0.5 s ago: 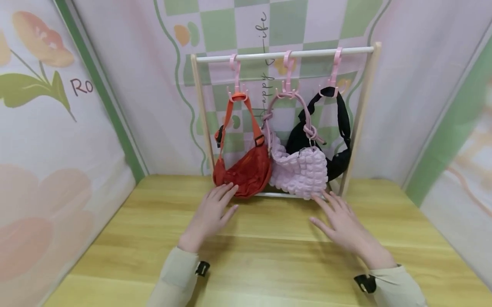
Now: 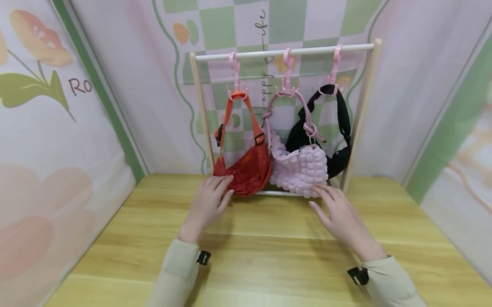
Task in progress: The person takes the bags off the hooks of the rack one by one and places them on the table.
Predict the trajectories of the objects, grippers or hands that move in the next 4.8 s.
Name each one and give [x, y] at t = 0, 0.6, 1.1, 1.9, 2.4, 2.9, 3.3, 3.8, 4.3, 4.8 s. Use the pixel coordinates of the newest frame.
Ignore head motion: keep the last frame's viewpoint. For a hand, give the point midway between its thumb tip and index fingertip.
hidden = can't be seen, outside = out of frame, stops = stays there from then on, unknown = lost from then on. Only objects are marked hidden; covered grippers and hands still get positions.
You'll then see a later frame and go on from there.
left hand: [244, 184] [237, 165] [237, 151] [236, 132] [236, 122] [237, 112] [238, 103] [238, 92] [242, 78] [240, 72]
right hand: [321, 195] [319, 181] [311, 168] [303, 152] [301, 144] [296, 138] [291, 133] [287, 127] [284, 121] [282, 117]

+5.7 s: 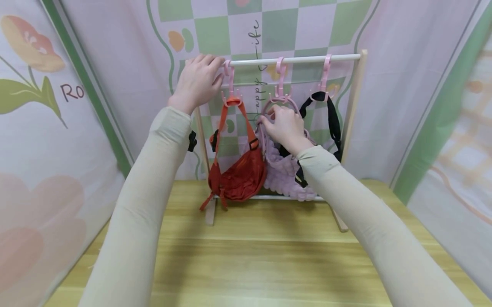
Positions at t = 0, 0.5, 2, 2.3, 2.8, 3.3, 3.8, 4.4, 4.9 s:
right hand: [274, 116] [272, 115] [255, 118] [254, 120] [255, 117] [258, 113] [260, 106] [260, 102] [260, 98]

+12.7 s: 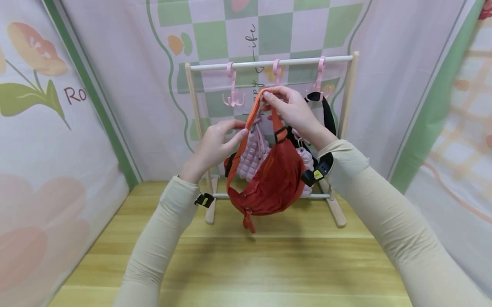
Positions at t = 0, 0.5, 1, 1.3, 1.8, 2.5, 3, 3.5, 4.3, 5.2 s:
red-orange waist bag: [271, 183] [271, 182] [272, 183] [271, 186] [268, 188] [258, 193] [253, 200] [251, 202] stops
left hand: [258, 129] [261, 142] [256, 145] [254, 144] [249, 138] [242, 135] [237, 138] [233, 141] [229, 148] [226, 151]
right hand: [273, 93] [276, 93] [281, 95] [285, 98] [291, 104] [290, 117] [287, 128] [285, 136] [285, 143] [289, 148]

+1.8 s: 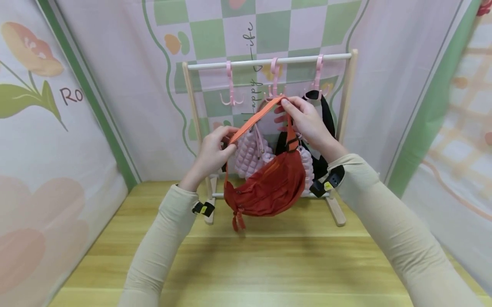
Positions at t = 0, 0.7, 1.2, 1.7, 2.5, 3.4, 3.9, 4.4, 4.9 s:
red-orange waist bag: [268, 188] [258, 192] [253, 199] [251, 202] [249, 202] stops
left hand: [247, 138] [240, 135] [236, 137] [232, 140] [228, 147] [225, 151] [224, 152] [220, 154] [218, 155]
right hand: [290, 102] [289, 116] [286, 127] [284, 135] [284, 142] [288, 147] [293, 148] [293, 153] [298, 156]

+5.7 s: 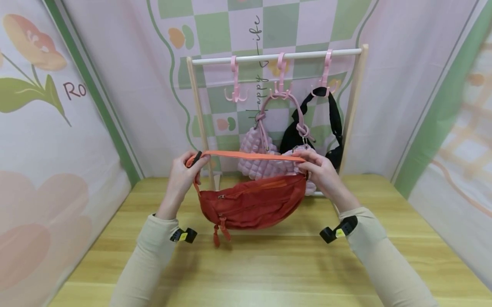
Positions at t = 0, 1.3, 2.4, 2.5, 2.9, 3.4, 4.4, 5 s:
red-orange waist bag: [251, 202] [247, 204] [238, 205] [238, 206] [234, 210] [226, 217] [212, 225] [210, 227]
left hand: [217, 159] [211, 166] [195, 164] [194, 165] [192, 170] [183, 177] [175, 188] [174, 190]
right hand: [306, 159] [307, 163] [303, 166] [303, 166] [299, 169] [289, 176] [272, 188] [268, 192]

